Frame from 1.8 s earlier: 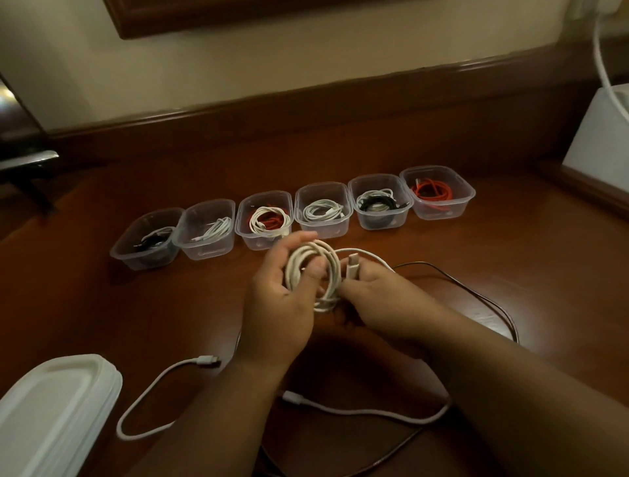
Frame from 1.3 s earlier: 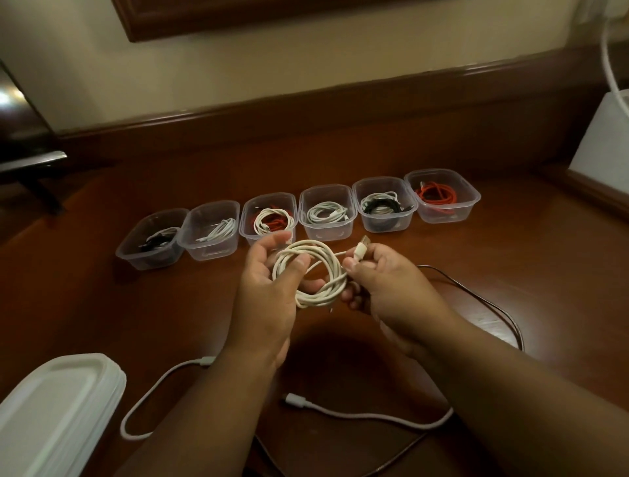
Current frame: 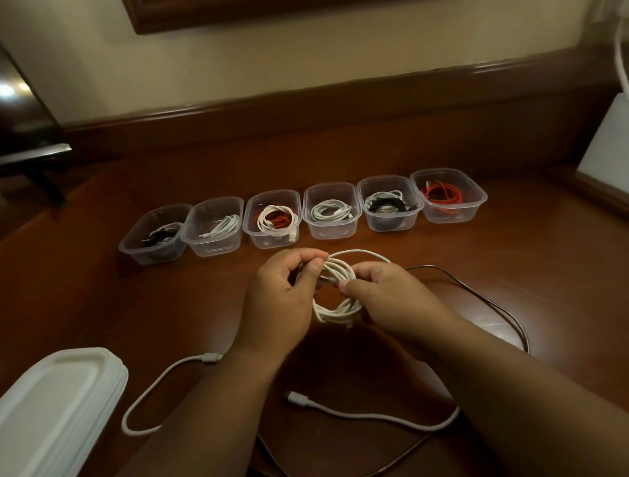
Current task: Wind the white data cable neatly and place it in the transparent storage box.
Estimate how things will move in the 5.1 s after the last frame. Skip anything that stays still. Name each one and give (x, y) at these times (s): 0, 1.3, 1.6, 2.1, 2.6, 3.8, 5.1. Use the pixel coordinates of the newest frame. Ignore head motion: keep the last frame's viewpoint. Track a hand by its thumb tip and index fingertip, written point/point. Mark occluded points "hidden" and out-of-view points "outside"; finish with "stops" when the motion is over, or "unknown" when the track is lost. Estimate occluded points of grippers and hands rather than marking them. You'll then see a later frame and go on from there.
cream-white USB cable: (335, 290) (334, 283) (332, 283) (344, 285) (359, 288) (443, 289) (327, 213)
left hand: (319, 259)/(331, 252) (331, 270)/(325, 275) (328, 274)/(323, 266) (336, 274)/(329, 270) (335, 278)/(345, 250) (434, 271)/(434, 251) (330, 246)/(324, 230)
right hand: (337, 283)/(326, 288) (340, 271)/(324, 279) (335, 275)/(318, 280) (343, 275)/(328, 277) (356, 261)/(342, 263) (452, 271)/(443, 256) (336, 206)/(340, 206)

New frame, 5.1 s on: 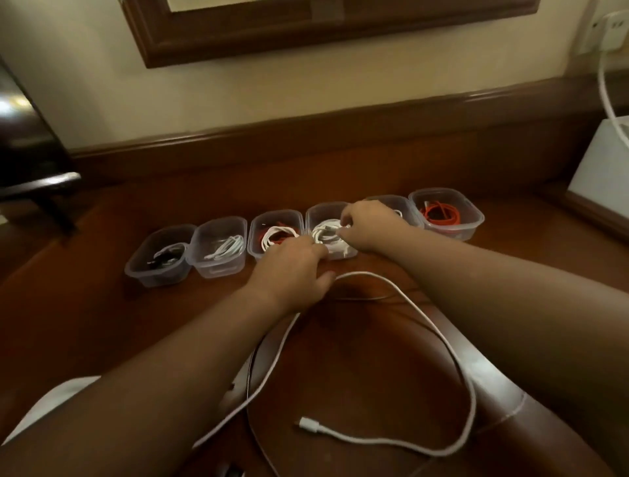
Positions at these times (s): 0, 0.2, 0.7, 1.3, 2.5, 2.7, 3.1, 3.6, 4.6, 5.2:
white data cable: (393, 285) (346, 279) (401, 267) (315, 332) hidden hidden hidden outside outside outside
left hand: (336, 271)/(329, 254) (317, 319)/(297, 307) (285, 295)/(290, 298) (255, 174)/(282, 152) unknown
right hand: (339, 229)/(343, 228) (360, 272)/(363, 270) (406, 464)/(385, 433) (357, 443)/(369, 418) unknown

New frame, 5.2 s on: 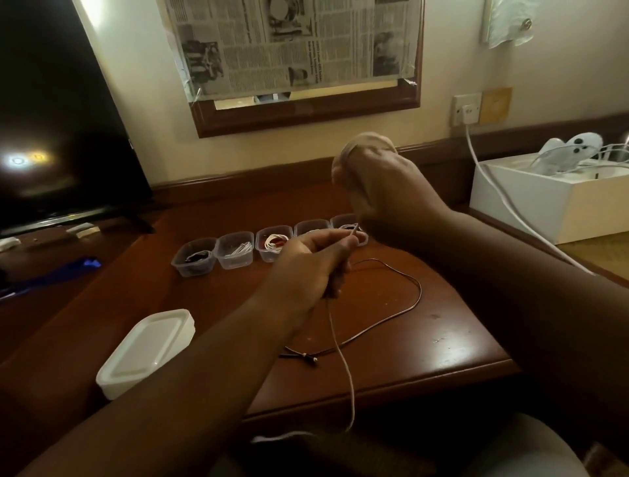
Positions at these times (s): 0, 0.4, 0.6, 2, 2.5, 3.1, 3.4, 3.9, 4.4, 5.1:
white data cable: (336, 275) (329, 266) (341, 256) (342, 243) (334, 243) (363, 216) (342, 272) (334, 277) (318, 266) (322, 273)
left hand: (352, 239)/(365, 237) (339, 213)/(342, 211) (343, 207)/(353, 210) (344, 253)/(343, 255) (334, 223)/(341, 229) (356, 268)/(357, 263) (373, 288)/(357, 237) (355, 265)/(327, 281) (316, 238)/(304, 270) (316, 248)/(315, 280)
right hand: (339, 165)/(339, 178) (351, 189)/(376, 219) (353, 181)/(344, 199) (316, 227)/(349, 262) (355, 188)/(372, 219) (327, 212)/(338, 248) (326, 218)/(332, 293) (336, 221)/(332, 271) (320, 254)/(306, 250) (318, 253)/(315, 265)

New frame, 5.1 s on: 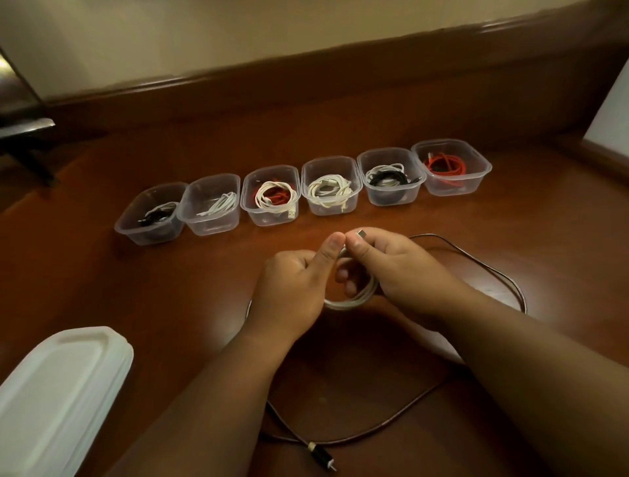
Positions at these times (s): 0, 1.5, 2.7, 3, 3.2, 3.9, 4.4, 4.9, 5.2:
white data cable: (349, 279) (364, 248) (377, 246) (368, 238) (362, 240) (337, 243) (327, 242) (329, 241) (331, 247)
left hand: (340, 232)/(336, 289) (344, 245)/(369, 256) (341, 265)/(351, 252) (333, 246)/(337, 241) (330, 246)/(337, 241) (328, 238)/(325, 237) (316, 229)/(317, 229) (312, 233)/(316, 228) (306, 241)/(318, 233)
right hand: (343, 237)/(335, 259) (377, 205)/(365, 224) (394, 204)/(379, 218) (399, 202)/(389, 210) (388, 213)/(374, 220) (349, 239)/(350, 227) (331, 263)/(333, 260) (342, 242)/(337, 255) (330, 270)/(345, 245)

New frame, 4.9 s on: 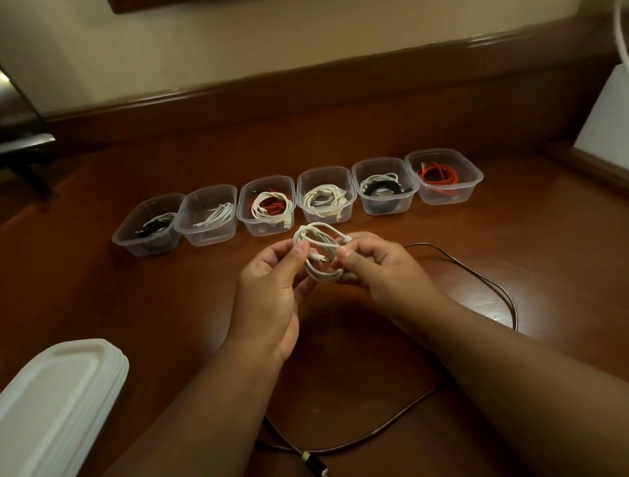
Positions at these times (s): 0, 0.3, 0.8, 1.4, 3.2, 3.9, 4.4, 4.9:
white data cable: (321, 251) (324, 257) (323, 261) (346, 291) (179, 231) (179, 192) (169, 188) (182, 191)
left hand: (305, 244)/(309, 239) (300, 252)/(311, 244) (307, 261)/(309, 234) (311, 274)/(326, 234) (183, 224)/(185, 215) (175, 192)/(174, 191) (164, 190)/(164, 189) (173, 193)/(172, 190)
right hand: (335, 252)/(330, 265) (323, 279)/(338, 254) (326, 267)/(344, 230) (337, 264)/(328, 278) (247, 223)/(248, 233) (255, 242)/(256, 239) (213, 214)/(219, 214) (216, 211)/(229, 209)

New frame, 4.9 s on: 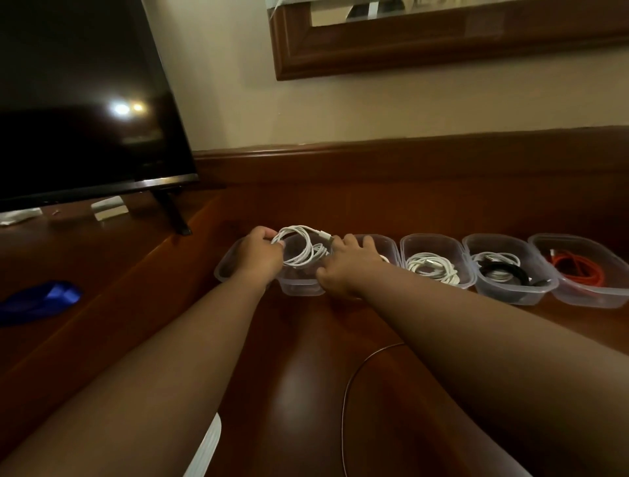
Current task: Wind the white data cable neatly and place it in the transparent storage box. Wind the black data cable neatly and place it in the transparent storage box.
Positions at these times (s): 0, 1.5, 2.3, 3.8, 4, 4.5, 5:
white data cable: (298, 245) (310, 278) outside stops
black data cable: (366, 359) (366, 359) outside outside outside hidden outside
left hand: (279, 239)/(278, 235) (298, 254)/(297, 261) outside outside outside unknown
right hand: (319, 266)/(327, 263) (335, 272)/(328, 278) outside unknown

